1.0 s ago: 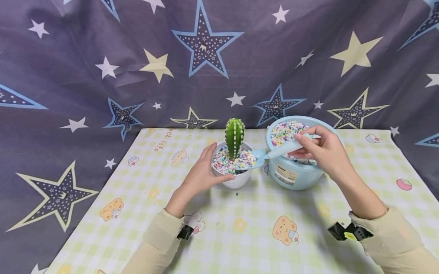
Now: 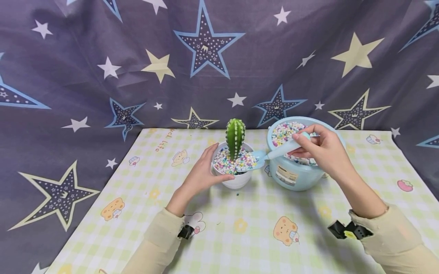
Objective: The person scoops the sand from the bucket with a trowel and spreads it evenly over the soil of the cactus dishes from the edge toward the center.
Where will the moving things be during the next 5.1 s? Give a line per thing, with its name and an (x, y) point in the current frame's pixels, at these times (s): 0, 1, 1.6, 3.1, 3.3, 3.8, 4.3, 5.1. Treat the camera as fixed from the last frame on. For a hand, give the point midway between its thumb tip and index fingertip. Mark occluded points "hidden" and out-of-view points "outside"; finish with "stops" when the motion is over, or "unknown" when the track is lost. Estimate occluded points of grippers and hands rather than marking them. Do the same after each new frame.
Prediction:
light blue plastic trowel: (274, 154) (274, 152) (274, 151) (275, 146) (275, 145) (288, 134) (337, 127) (352, 140)
right hand: (288, 137) (288, 134) (288, 132) (289, 130) (289, 130) (307, 122) (368, 111) (375, 112)

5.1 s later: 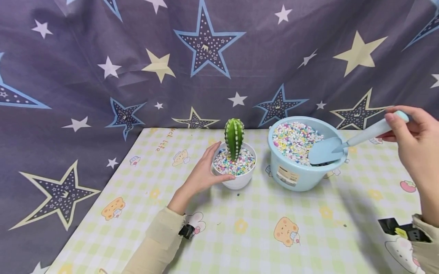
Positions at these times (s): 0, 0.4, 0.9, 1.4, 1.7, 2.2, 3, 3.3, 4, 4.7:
light blue plastic trowel: (354, 141) (343, 148) (331, 153) (332, 152) (335, 149) (332, 144) (305, 143) (300, 145) (287, 146) (283, 148)
right hand: (377, 112) (368, 126) (353, 145) (357, 144) (363, 144) (360, 139) (331, 136) (325, 136) (315, 135) (308, 135)

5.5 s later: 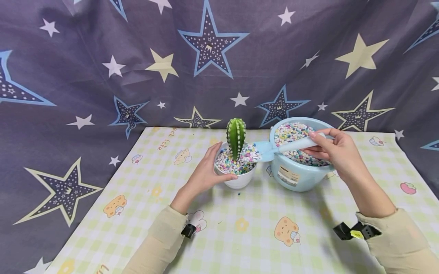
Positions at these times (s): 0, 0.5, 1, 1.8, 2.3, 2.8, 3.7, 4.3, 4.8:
light blue plastic trowel: (283, 148) (280, 150) (280, 150) (277, 152) (273, 153) (272, 152) (272, 150) (268, 147) (266, 146)
right hand: (303, 134) (301, 135) (300, 135) (296, 137) (291, 136) (288, 134) (284, 131) (278, 126) (276, 125)

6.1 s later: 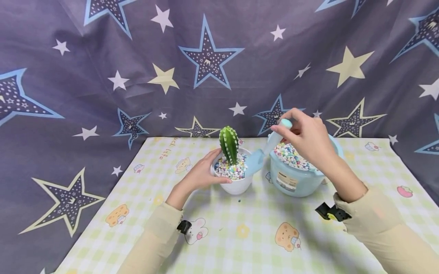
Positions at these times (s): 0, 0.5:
light blue plastic trowel: (268, 148) (318, 121)
right hand: (270, 126) (333, 88)

